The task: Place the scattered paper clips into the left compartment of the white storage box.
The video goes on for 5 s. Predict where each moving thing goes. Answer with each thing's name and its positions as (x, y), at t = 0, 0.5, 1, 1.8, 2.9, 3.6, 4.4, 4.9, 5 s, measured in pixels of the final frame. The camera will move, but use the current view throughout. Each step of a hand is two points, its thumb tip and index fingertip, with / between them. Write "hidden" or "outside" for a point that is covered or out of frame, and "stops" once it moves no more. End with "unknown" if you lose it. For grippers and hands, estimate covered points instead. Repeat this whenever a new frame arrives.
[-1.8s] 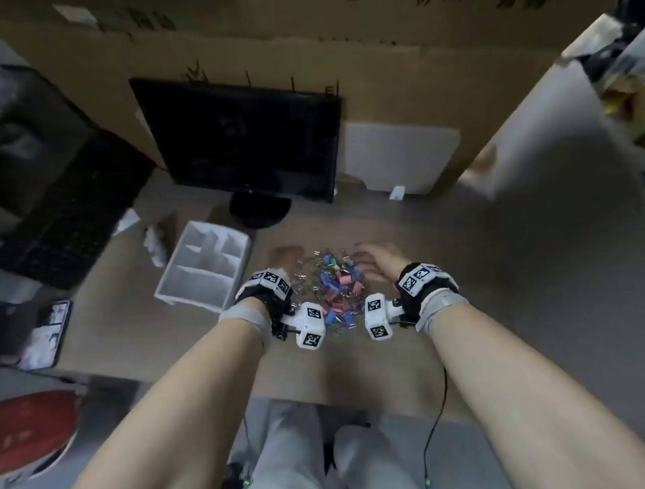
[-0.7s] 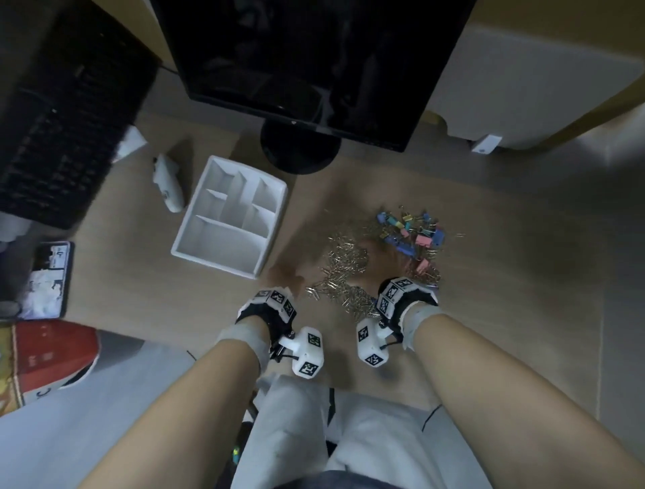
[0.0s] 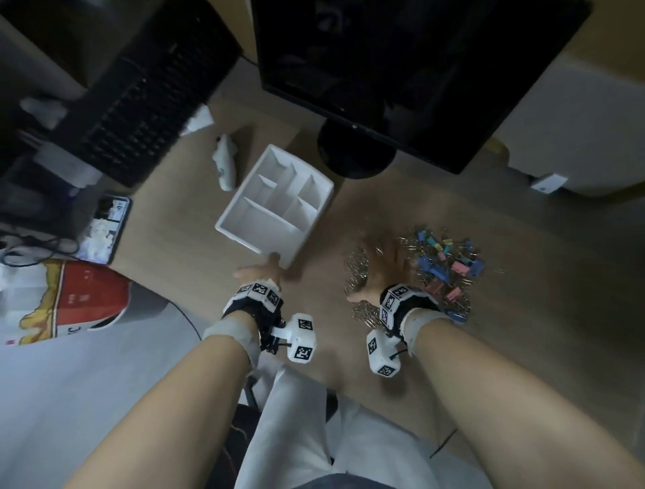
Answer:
white storage box: (275, 205) (297, 196) (303, 198) (304, 202) (312, 202) (312, 202) (312, 202) (313, 213) (314, 214)
bunch of silver paper clips: (361, 277) (358, 274) (357, 266) (351, 267) (362, 285) (364, 286) (351, 289) (350, 286) (349, 284)
left hand: (278, 252)/(253, 269) (294, 251)/(283, 256) (298, 252)/(291, 258) (301, 255)/(290, 264) (307, 269)/(310, 269) (324, 260)/(308, 263) (307, 257)/(304, 264) (307, 267)/(306, 276) (310, 268)/(309, 278)
right hand: (350, 301)/(365, 239) (362, 281)/(361, 261) (364, 267)/(373, 255) (349, 246)/(371, 221) (375, 261)/(402, 232) (366, 286)/(401, 250) (366, 313)/(363, 282) (371, 291)/(368, 282) (367, 292)/(367, 282)

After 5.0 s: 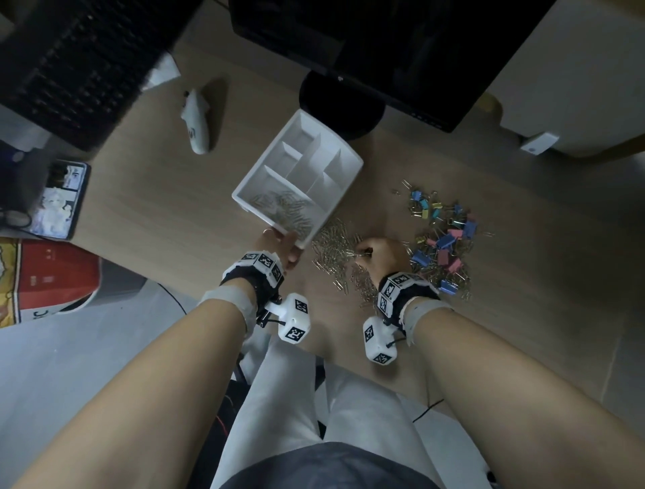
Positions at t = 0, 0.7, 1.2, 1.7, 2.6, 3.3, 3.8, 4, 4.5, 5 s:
white storage box: (298, 178) (295, 176) (290, 176) (289, 176) (284, 170) stops
bunch of silver paper clips: (338, 252) (325, 246) (320, 244) (322, 247) (325, 240) (264, 192) stops
left hand: (296, 236)/(296, 246) (295, 238)/(290, 253) (283, 230)/(275, 244) (282, 234)/(272, 246) (271, 229)/(268, 243) (275, 225)/(270, 240) stops
right hand: (356, 260)/(356, 250) (329, 218)/(329, 213) (314, 270)/(326, 236) (338, 247)/(332, 243) (332, 229)/(356, 199) (303, 213)/(305, 188) (304, 209)/(303, 204) (301, 203)/(307, 192) (300, 202)/(303, 197) (273, 190)/(280, 182)

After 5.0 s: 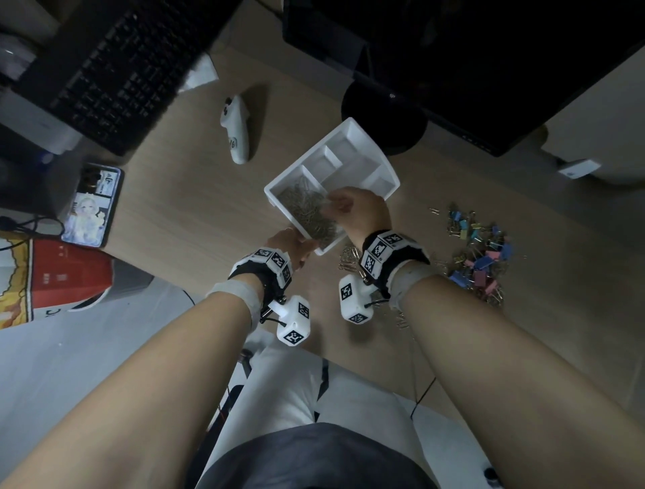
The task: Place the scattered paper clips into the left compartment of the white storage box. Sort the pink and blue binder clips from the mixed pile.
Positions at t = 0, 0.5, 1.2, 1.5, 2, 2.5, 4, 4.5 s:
white storage box: (332, 184) (333, 183) (339, 199) (337, 197) (335, 187) (330, 184) stops
bunch of silver paper clips: (307, 210) (310, 210) (322, 231) (320, 226) (305, 212) (309, 209) (315, 214) (315, 214)
pink binder clip: hidden hidden hidden hidden hidden hidden (484, 293) (519, 316)
blue binder clip: hidden (489, 322) (489, 322) (489, 322) (489, 322) (489, 322) (489, 322) (480, 344)
left hand: (318, 241)/(309, 258) (314, 246)/(313, 253) (334, 257)/(331, 267) (331, 254)/(330, 268) (319, 244)/(318, 263) (316, 239)/(316, 260) (452, 313)/(434, 284) (443, 299)/(442, 296)
right hand: (322, 209)/(327, 201) (341, 274)/(358, 233) (385, 274)/(382, 268) (385, 273)/(383, 272) (320, 231)/(322, 218) (375, 256)/(373, 234) (488, 301)/(489, 293) (469, 328)/(484, 318)

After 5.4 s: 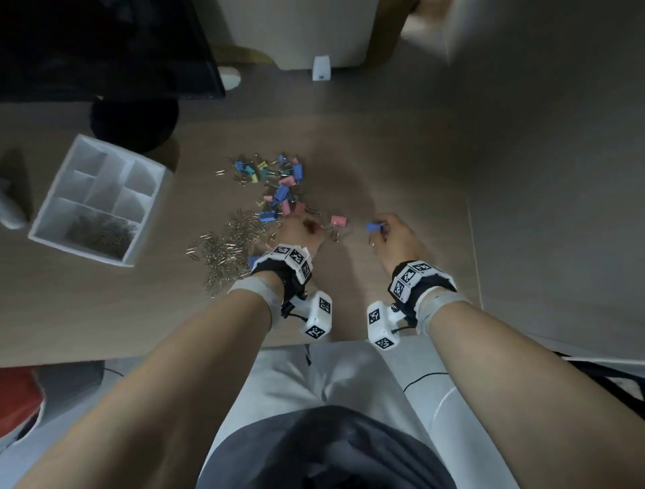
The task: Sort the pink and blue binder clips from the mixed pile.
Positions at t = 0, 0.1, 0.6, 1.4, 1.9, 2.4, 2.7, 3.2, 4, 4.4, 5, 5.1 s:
pink binder clip: (339, 220) (339, 220) (336, 217) (362, 219) stops
blue binder clip: (374, 227) (383, 229) (359, 215) (386, 176) stops
blue binder clip: hidden hidden hidden (303, 230) (293, 201) (326, 186) (345, 177) (354, 172) (369, 163) stops
pink binder clip: hidden hidden hidden hidden hidden hidden hidden hidden (329, 171) (351, 162) (355, 152) (355, 150)
left hand: (323, 229)/(323, 231) (336, 229)/(336, 232) (309, 203)/(313, 198) (272, 225)/(272, 215) (268, 208)/(261, 206) (261, 192)/(263, 188) (299, 189)/(297, 182) (309, 193)/(304, 185) (282, 195)/(279, 192) (277, 168)/(270, 166) (300, 177)/(299, 167) (284, 181)/(276, 171)
right hand: (376, 229)/(373, 220) (383, 227)/(384, 223) (343, 218)/(348, 200) (309, 231)/(308, 220) (295, 205)/(303, 211) (304, 186)/(307, 196) (348, 176)/(355, 186) (347, 190)/(351, 184) (316, 174)/(327, 176) (347, 158)/(359, 161) (350, 168)/(351, 159) (325, 171)/(323, 160)

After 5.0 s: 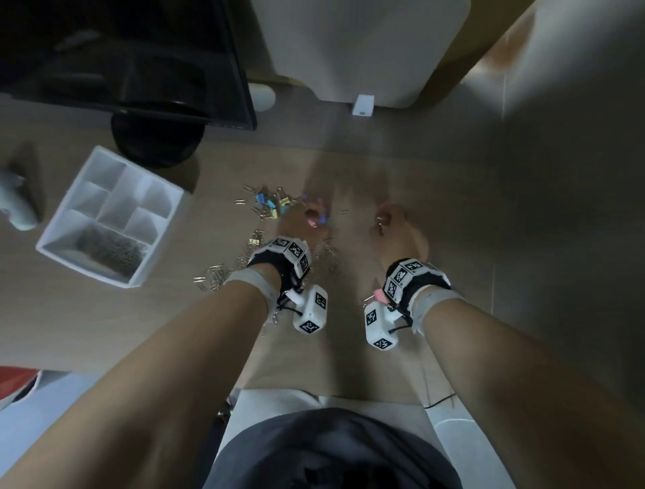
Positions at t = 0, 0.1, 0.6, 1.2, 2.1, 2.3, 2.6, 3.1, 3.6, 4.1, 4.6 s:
blue binder clip: (322, 214) (322, 214) (321, 221) (332, 200) (348, 168) stops
pink binder clip: (306, 224) (306, 224) (306, 224) (306, 224) (303, 226) (299, 224) (303, 228) (295, 226) (303, 210) (312, 192) (322, 174)
left hand: (324, 227)/(325, 214) (307, 227)/(300, 212) (311, 229)/(304, 221) (305, 223)/(302, 223) (309, 229)/(306, 224) (305, 225)/(303, 226) (301, 220)/(299, 221) (294, 217)/(299, 215) (327, 194)/(319, 191) (258, 225)/(253, 205) (279, 206)/(256, 203)
right hand: (378, 226)/(381, 214) (351, 225)/(351, 210) (318, 228)/(326, 212) (342, 185)/(350, 190) (325, 221)/(327, 218) (330, 202)/(334, 197) (315, 216)/(326, 211) (310, 212)/(322, 210) (356, 200)/(366, 198) (305, 211)/(304, 193) (296, 216)/(299, 209)

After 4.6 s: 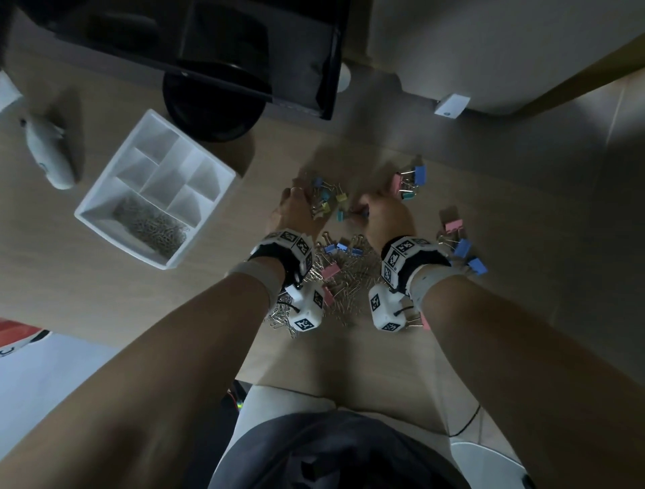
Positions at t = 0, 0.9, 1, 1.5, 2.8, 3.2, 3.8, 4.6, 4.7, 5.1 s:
small teal binder clip: (341, 215) (331, 235) (331, 235) (330, 233) (381, 158) stops
small yellow binder clip: (342, 198) (342, 198) (342, 198) (342, 198) (341, 196) (360, 197) (388, 197) stops
left hand: (337, 207)/(309, 197) (343, 221)/(325, 205) (340, 218)/(324, 207) (331, 221)/(323, 221) (306, 204)/(294, 188) (312, 212)/(299, 188) (320, 201)/(304, 176) (307, 208)/(299, 184) (307, 208)/(297, 181) (308, 208)/(294, 179)
right hand: (351, 219)/(355, 212) (342, 241)/(343, 228) (342, 241)/(345, 236) (339, 235)/(339, 227) (344, 205)/(350, 185) (332, 208)/(340, 191) (331, 197)/(320, 176) (328, 201)/(315, 193) (330, 202)/(324, 180) (334, 205)/(337, 197)

